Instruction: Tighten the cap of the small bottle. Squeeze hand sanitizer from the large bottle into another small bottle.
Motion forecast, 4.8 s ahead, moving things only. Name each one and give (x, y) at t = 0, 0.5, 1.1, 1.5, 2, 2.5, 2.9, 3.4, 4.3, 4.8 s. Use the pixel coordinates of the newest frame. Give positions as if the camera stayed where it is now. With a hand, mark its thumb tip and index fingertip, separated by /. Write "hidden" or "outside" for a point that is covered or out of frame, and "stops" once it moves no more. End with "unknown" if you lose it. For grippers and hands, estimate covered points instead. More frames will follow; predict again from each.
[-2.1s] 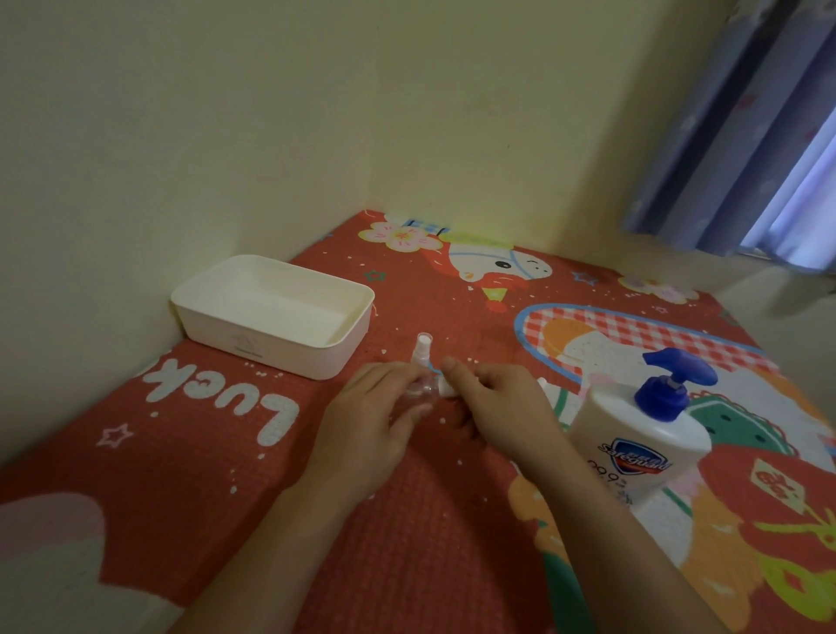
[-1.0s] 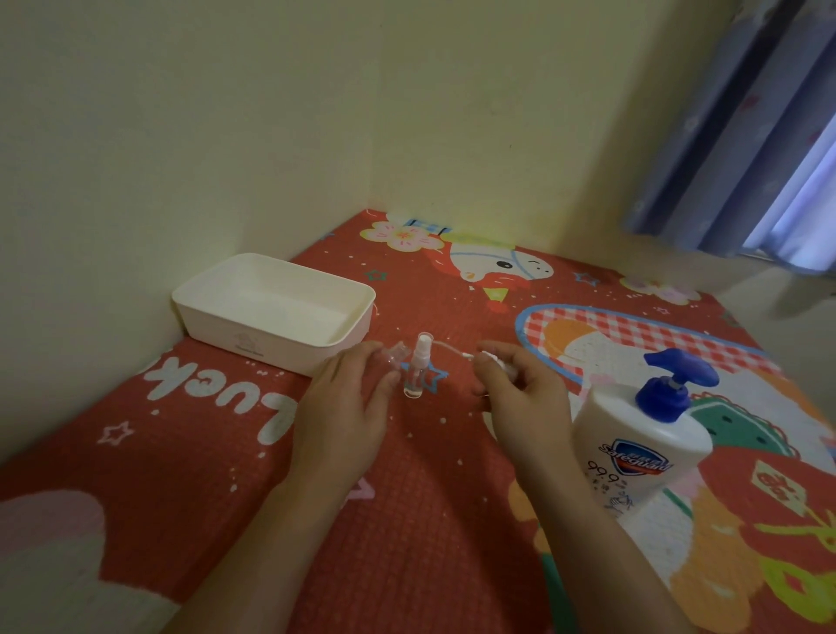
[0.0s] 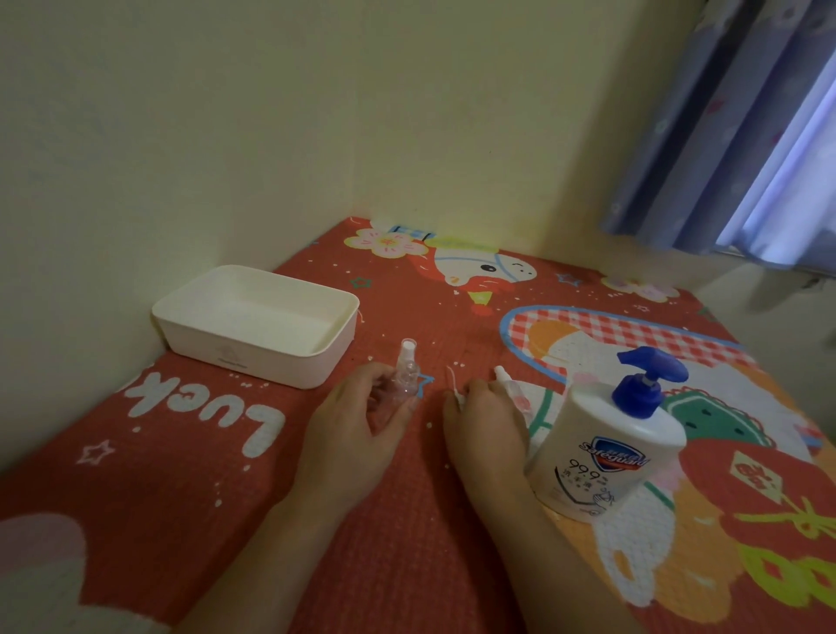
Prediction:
small clear plastic bottle: (391, 391) (430, 383) (539, 393) (565, 386) (575, 379) (573, 377) (566, 382) (567, 371) stops
left hand: (415, 401)/(401, 376) (448, 391)/(437, 365) (559, 399)/(560, 368) (583, 393)/(585, 362) (605, 381)/(595, 345) (596, 379)/(597, 344) (585, 386)/(595, 355) (598, 374)/(599, 346) (595, 379)/(590, 350) (606, 390)/(587, 344)
right hand: (454, 386)/(463, 396) (477, 421)/(466, 408) (663, 440)/(636, 460) (711, 345)/(672, 362) (651, 340)/(624, 353) (631, 340)/(617, 368) (625, 350)/(609, 363) (624, 359)/(619, 361) (622, 359)/(614, 361) (615, 357)/(615, 363)

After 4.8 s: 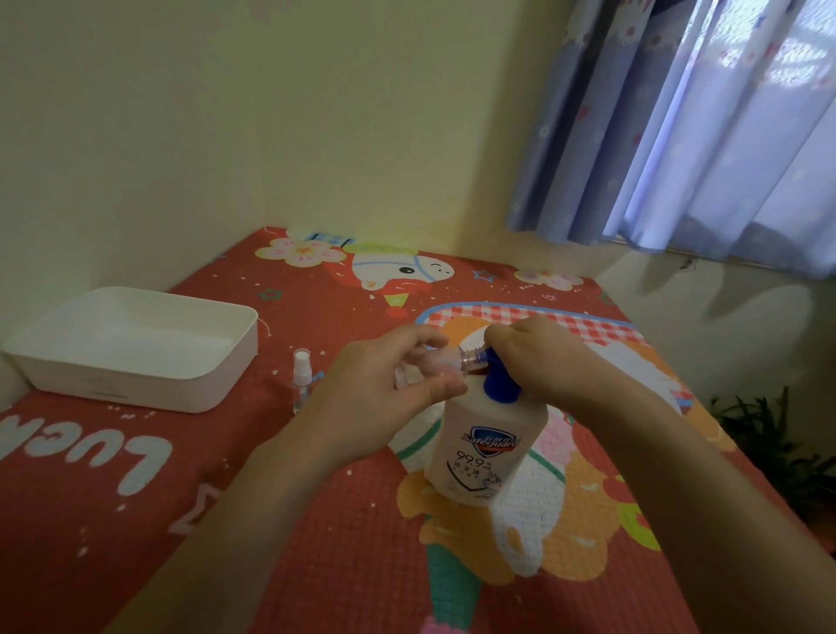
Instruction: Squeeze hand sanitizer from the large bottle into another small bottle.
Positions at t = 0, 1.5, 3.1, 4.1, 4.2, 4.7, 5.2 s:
left hand: (462, 381)/(455, 339) (464, 386)/(456, 357) stops

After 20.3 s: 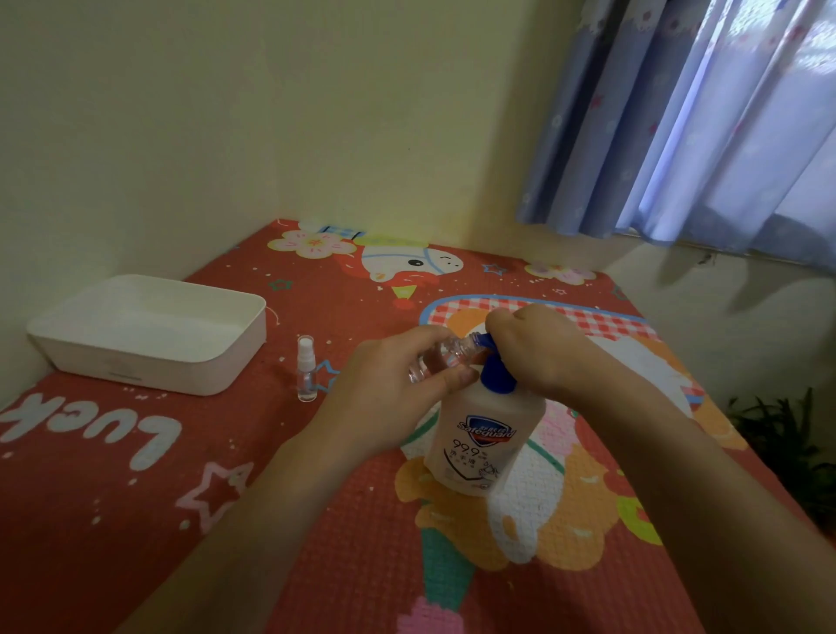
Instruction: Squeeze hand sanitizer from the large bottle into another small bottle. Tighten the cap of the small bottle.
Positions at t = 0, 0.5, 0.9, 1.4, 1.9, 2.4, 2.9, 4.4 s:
small clear plastic bottle: (441, 358) (444, 358) (441, 359) (417, 353) (333, 358) (289, 372) (281, 382) (275, 391)
white spray cap with dip tube: hidden hidden hidden hidden (359, 404) (359, 404) (360, 393) (296, 346)
left hand: (470, 365)/(470, 349) (471, 366)/(470, 354) (468, 364)/(470, 348) (447, 348)/(448, 344) (361, 353)/(362, 346) (323, 370)/(316, 362) (313, 387)/(295, 364) (310, 389)/(289, 367)
right hand: (494, 338)/(508, 346) (491, 335)/(498, 336) (490, 318)/(502, 333) (492, 296)/(502, 331) (425, 280)/(443, 315) (358, 329)/(357, 337) (354, 380)/(376, 374) (310, 348)/(287, 337)

